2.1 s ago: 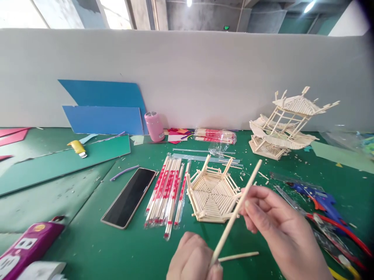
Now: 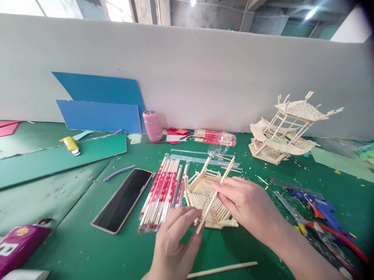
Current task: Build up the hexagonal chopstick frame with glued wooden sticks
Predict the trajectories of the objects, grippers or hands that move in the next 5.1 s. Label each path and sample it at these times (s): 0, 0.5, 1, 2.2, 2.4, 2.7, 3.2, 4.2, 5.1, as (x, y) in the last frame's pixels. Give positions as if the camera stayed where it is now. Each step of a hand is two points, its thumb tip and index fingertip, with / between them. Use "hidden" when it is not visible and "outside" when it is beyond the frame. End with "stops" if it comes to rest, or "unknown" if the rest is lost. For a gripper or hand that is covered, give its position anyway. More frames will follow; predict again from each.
right hand: (221, 191)/(213, 195) (221, 192)/(208, 187) (220, 192)/(209, 189) (220, 192)/(209, 191) (220, 192)/(208, 192) (220, 193)/(209, 191) (221, 191)/(209, 190) (236, 173)/(232, 163) (237, 162)/(229, 157)

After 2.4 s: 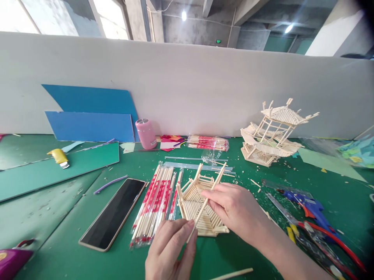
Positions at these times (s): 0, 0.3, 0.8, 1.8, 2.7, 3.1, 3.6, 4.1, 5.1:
left hand: (191, 237)/(197, 229) (190, 237)/(196, 229) (191, 237)/(197, 229) (192, 234)/(199, 228) (193, 233)/(198, 227) (192, 232)/(198, 225) (193, 228)/(199, 222) (195, 227)/(199, 220) (191, 226)/(197, 219)
right hand: (211, 199)/(201, 199) (211, 200)/(201, 199) (212, 198)/(201, 198) (228, 178)/(224, 169) (228, 168)/(220, 163) (226, 169)/(219, 163) (226, 169)/(218, 164) (226, 169)/(218, 165) (227, 167)/(222, 158)

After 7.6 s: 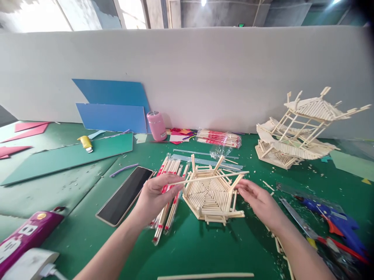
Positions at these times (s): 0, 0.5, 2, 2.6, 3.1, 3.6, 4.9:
left hand: (181, 188)/(186, 182) (181, 186)/(187, 181) (186, 181)/(190, 176) (187, 181)/(193, 177) (186, 182)/(192, 177) (186, 180)/(191, 176) (189, 180)/(194, 177)
right hand: (240, 187)/(236, 180) (247, 174)/(241, 170) (250, 171)/(246, 170) (250, 171)/(246, 170) (251, 170)/(246, 170) (252, 172)/(248, 171) (248, 173)/(247, 172)

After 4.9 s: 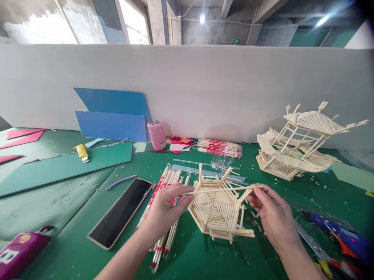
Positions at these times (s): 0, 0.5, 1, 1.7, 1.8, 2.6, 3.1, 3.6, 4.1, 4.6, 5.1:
right hand: (254, 188)/(252, 186) (255, 187)/(251, 186) (254, 187)/(250, 187) (256, 186)/(253, 188) (256, 186)/(254, 187) (255, 187)/(254, 188) (255, 187)/(254, 189) (255, 186)/(253, 188) (255, 186)/(254, 188) (255, 187)/(254, 188) (266, 189)/(259, 184)

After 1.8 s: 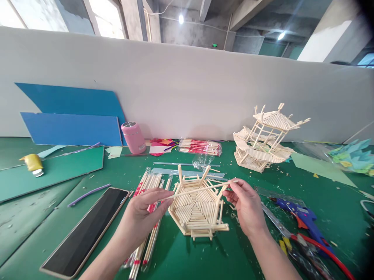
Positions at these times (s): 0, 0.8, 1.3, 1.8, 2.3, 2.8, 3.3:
right hand: (231, 183)/(230, 184) (230, 184)/(230, 184) (230, 183)/(230, 185) (230, 182)/(229, 185) (230, 183)/(230, 185) (230, 183)/(230, 185) (239, 184)/(235, 180)

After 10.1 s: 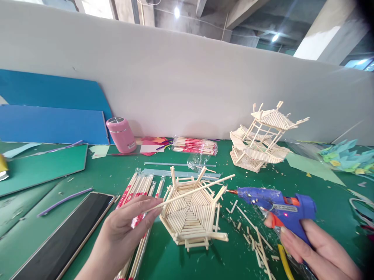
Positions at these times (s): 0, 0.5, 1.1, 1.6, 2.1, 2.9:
long wooden chopstick: (191, 193) (191, 193) (193, 193) (199, 193) (201, 192) (202, 192)
hexagonal chopstick frame: (189, 213) (189, 213) (189, 213) (195, 211) (196, 210) (198, 209)
blue hot glue gun: (283, 208) (298, 196) (295, 211) (297, 213) stops
left hand: (160, 213)/(164, 205) (161, 214)/(164, 205) (163, 215)/(166, 205) (169, 214)/(174, 205) (172, 214)/(176, 206) (173, 215)/(176, 206)
right hand: (285, 235)/(279, 218) (298, 210)/(283, 204) (281, 210)/(277, 198) (223, 192)/(216, 186) (222, 191)/(216, 189) (222, 190)/(217, 193)

